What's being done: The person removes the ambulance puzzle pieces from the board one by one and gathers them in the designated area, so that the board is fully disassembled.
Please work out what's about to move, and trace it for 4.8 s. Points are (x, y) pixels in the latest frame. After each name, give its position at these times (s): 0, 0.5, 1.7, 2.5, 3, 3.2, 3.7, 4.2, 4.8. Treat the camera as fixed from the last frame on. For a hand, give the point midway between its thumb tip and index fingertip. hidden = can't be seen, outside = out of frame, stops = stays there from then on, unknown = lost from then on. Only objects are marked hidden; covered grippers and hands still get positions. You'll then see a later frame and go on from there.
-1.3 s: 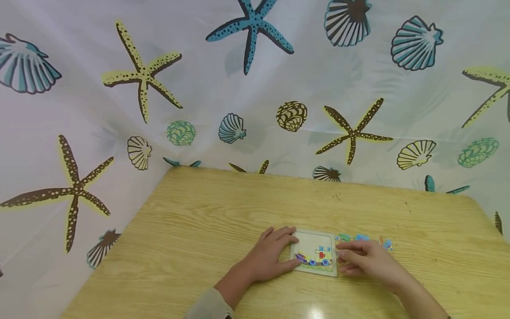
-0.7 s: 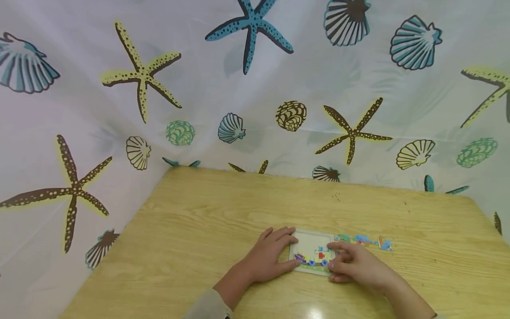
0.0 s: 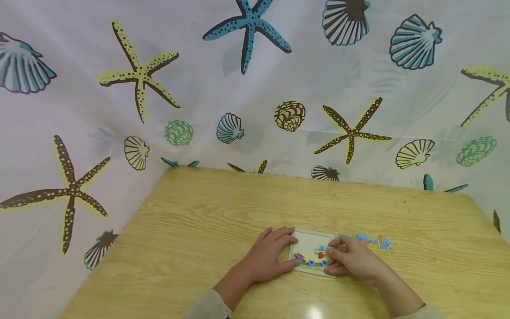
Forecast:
puzzle piece with red mark and blue windows: (321, 253) (323, 252) (324, 252) (325, 250) (337, 248) (342, 250) (355, 254) (371, 252) (389, 254)
right hand: (306, 239) (310, 241) (308, 242) (310, 240) (320, 238) (325, 238) (335, 241) (349, 239) (366, 244)

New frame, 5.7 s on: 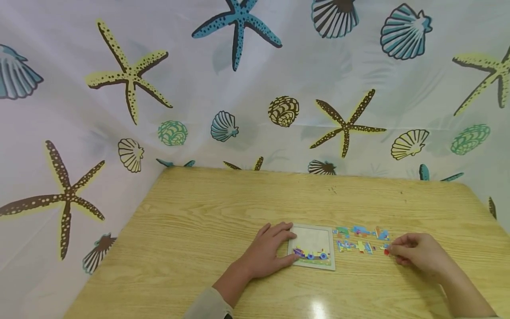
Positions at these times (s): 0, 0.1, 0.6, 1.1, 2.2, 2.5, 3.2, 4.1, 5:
corner puzzle piece with purple patch: (299, 253) (299, 253) (299, 253) (299, 253) (299, 253) (298, 254) (297, 253) (301, 249) (325, 255)
right hand: (362, 239) (360, 239) (340, 239) (321, 240) (282, 238) (279, 239) (279, 240) (282, 233) (307, 242)

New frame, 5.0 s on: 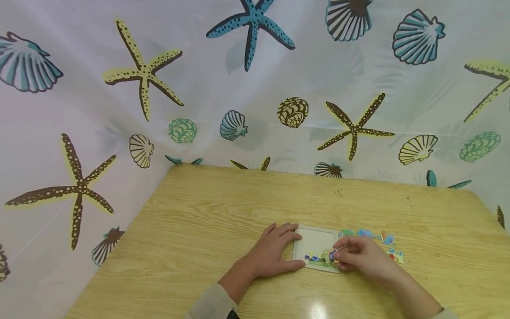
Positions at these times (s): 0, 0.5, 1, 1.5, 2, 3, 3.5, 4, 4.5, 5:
corner puzzle piece with purple patch: (331, 257) (347, 259) (352, 265) (350, 264) hidden hidden hidden (353, 265) stops
edge puzzle piece with blue wheel and purple tab: (315, 260) (315, 260) (315, 260) (315, 260) (314, 260) (316, 260) (345, 260) (374, 265) (372, 265) hidden
right hand: (313, 243) (326, 246) (329, 251) (328, 249) (299, 247) (301, 248) (326, 247) (351, 252) (348, 253) (312, 248)

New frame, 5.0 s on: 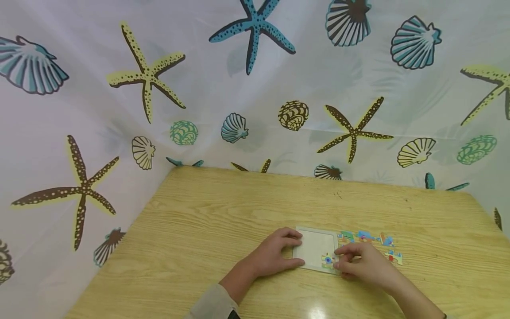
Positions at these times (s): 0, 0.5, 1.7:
corner puzzle piece with blue wheel: (328, 261) (328, 261) (378, 264)
right hand: (312, 249) (304, 250) (352, 250)

